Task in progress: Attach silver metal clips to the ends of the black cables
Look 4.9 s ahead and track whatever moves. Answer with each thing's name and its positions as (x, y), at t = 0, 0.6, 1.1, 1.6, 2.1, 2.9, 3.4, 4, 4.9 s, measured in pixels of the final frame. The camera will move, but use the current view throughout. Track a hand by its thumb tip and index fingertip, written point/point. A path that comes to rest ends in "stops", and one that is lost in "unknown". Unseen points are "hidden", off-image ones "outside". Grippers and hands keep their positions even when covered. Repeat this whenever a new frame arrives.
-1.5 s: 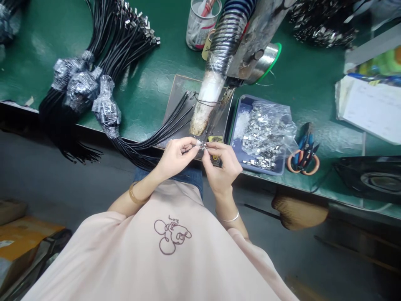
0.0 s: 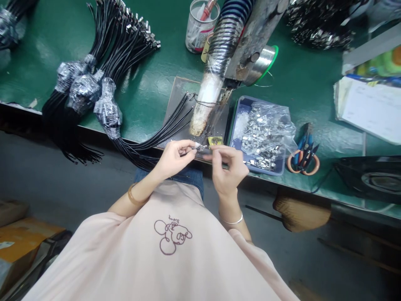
black cable: (187, 151) (187, 166) (184, 173) (187, 156) (189, 159) (189, 159) (189, 159) (187, 154) (190, 147)
silver metal clip: (201, 149) (203, 165) (198, 181) (200, 153) (201, 155) (201, 156) (204, 153) (201, 152) (204, 145)
left hand: (199, 152)/(198, 152) (198, 169)/(198, 170) (200, 183)/(192, 183) (198, 157)/(190, 159) (196, 159)/(190, 161) (196, 159)/(191, 163) (197, 158)/(194, 162) (202, 154)/(198, 157) (200, 148)/(198, 151)
right hand: (215, 153)/(213, 154) (230, 153)/(225, 158) (232, 145)/(236, 148) (219, 153)/(221, 155) (204, 155)/(205, 156) (205, 156)/(202, 155) (207, 158)/(206, 157) (217, 157)/(217, 158) (206, 152)/(204, 157)

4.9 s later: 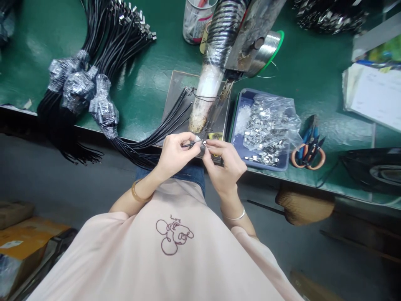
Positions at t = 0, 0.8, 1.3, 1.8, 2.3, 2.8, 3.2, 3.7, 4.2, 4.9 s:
black cable: (189, 145) (189, 149) (190, 153) (171, 171) hidden hidden hidden hidden hidden hidden
black cable: hidden hidden hidden hidden (175, 117) (169, 116) (155, 118) (147, 102) (195, 176) (190, 153)
silver metal clip: (204, 142) (201, 146) (204, 150) (186, 168) hidden hidden hidden hidden hidden hidden
silver metal clip: hidden hidden hidden hidden hidden hidden hidden hidden (252, 153) (228, 158)
left hand: (200, 145)/(198, 148) (197, 148)/(195, 151) (200, 154)/(196, 158) (181, 168)/(181, 169) (173, 120)/(174, 120) (168, 118)/(170, 118) (160, 117)/(158, 118) (154, 106)/(144, 110) (204, 188)/(207, 189) (205, 156)/(201, 155)
right hand: (207, 150)/(204, 154) (204, 152)/(203, 158) (209, 154)/(209, 159) (211, 144)/(222, 154) (208, 149)/(218, 161) (207, 146)/(214, 155) (211, 145)/(218, 158) (234, 141)/(232, 139) (249, 150)/(261, 158) (235, 157)/(240, 163)

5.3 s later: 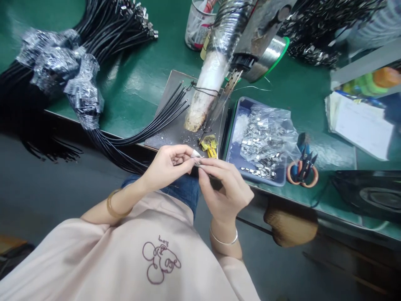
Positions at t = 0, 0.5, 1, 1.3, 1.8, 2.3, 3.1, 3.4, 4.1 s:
black cable: (182, 160) (182, 160) (182, 165) (179, 155) (181, 152) (183, 148) stops
silver metal clip: (197, 163) (202, 159) (201, 164) (199, 158) (200, 153) (200, 148) stops
left hand: (201, 162)/(198, 165) (199, 162)/(198, 166) (198, 163)/(194, 173) (199, 160)/(194, 163) (200, 154)/(196, 159) (199, 149)/(199, 152) stops
right hand: (203, 168)/(202, 168) (203, 161)/(201, 162) (202, 164)/(201, 168) (212, 160)/(208, 157) (204, 159)/(203, 161) (204, 154)/(202, 159) (203, 154)/(201, 158) (203, 152)/(201, 156) (203, 150)/(201, 154)

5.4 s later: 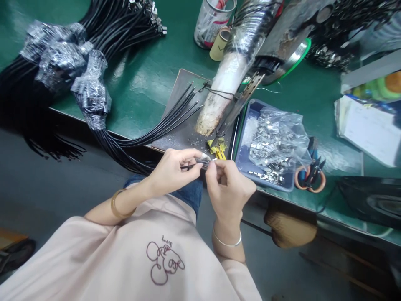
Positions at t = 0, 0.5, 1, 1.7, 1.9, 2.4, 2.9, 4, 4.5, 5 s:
black cable: (191, 165) (193, 166) (196, 178) (190, 158) (192, 163) (193, 167) (191, 163) (190, 150) (193, 172) hidden
silver metal clip: (207, 162) (209, 162) (216, 184) (211, 155) (212, 158) (212, 160) (212, 157) (211, 150) (210, 176) hidden
left hand: (201, 167)/(205, 166) (200, 168)/(207, 167) (213, 185)/(212, 188) (208, 163)/(201, 162) (204, 164)/(197, 166) (203, 167)/(198, 171) (207, 164)/(207, 163) (207, 150)/(207, 155) (205, 175)/(203, 181) (176, 119)/(176, 119)
right hand: (210, 163)/(209, 170) (213, 166)/(209, 174) (240, 148)/(243, 156) (258, 157)/(259, 161) (226, 162)/(221, 166) (217, 159)/(211, 171) (236, 163)/(235, 164) (213, 155)/(212, 159) (221, 169)/(223, 170) (255, 164)/(271, 173)

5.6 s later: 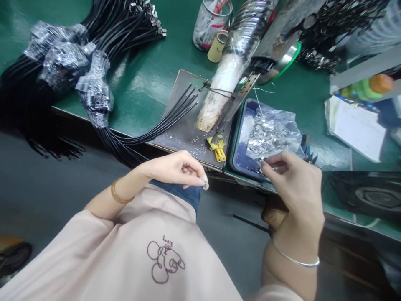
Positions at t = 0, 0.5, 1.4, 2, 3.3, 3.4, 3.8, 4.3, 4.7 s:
black cable: (190, 171) (188, 153) (191, 159) (189, 158) (190, 161) (190, 159) (191, 156) stops
silver metal clip: (263, 161) (260, 153) (210, 156) (209, 162) (208, 163) (207, 162) (210, 157) (208, 158) (207, 159)
left hand: (208, 190)/(204, 192) (212, 156)/(199, 162) (208, 159)/(207, 164) (215, 162)/(202, 169) (208, 166)/(200, 169) (207, 164)/(200, 166) (213, 159)/(204, 162) (209, 157)/(202, 163) (211, 159)/(201, 163)
right hand: (255, 162)/(267, 166) (264, 152)/(269, 160) (212, 157)/(209, 160) (210, 160)/(208, 157) (214, 167)/(216, 167) (219, 167)/(224, 167) (212, 167)/(216, 167) (212, 169)/(216, 169) (219, 163)/(221, 163)

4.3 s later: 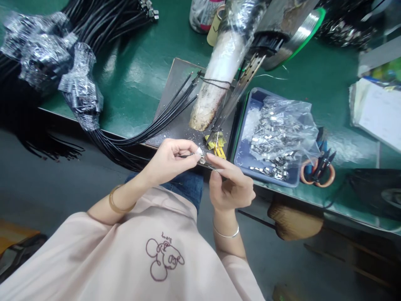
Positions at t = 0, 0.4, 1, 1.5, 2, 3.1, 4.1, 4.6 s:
black cable: (184, 156) (182, 155) (173, 164) (172, 163) (182, 157) (187, 152) (188, 145) (188, 145)
silver metal clip: (203, 160) (201, 161) hidden hidden (206, 158) (207, 154) (208, 147) (205, 148)
left hand: (203, 159)/(196, 165) (206, 162)/(195, 165) (191, 178)/(185, 176) (190, 174)/(186, 173) (209, 164)/(198, 161) (215, 158)/(201, 161) (206, 147)/(208, 150) (203, 149)/(204, 153)
right hand: (207, 171)/(212, 172) (215, 165)/(217, 165) (196, 147)/(194, 157) (209, 156)/(208, 164) (208, 154)/(205, 163) (211, 158)/(211, 162) (211, 151)/(211, 155) (209, 152)/(209, 159)

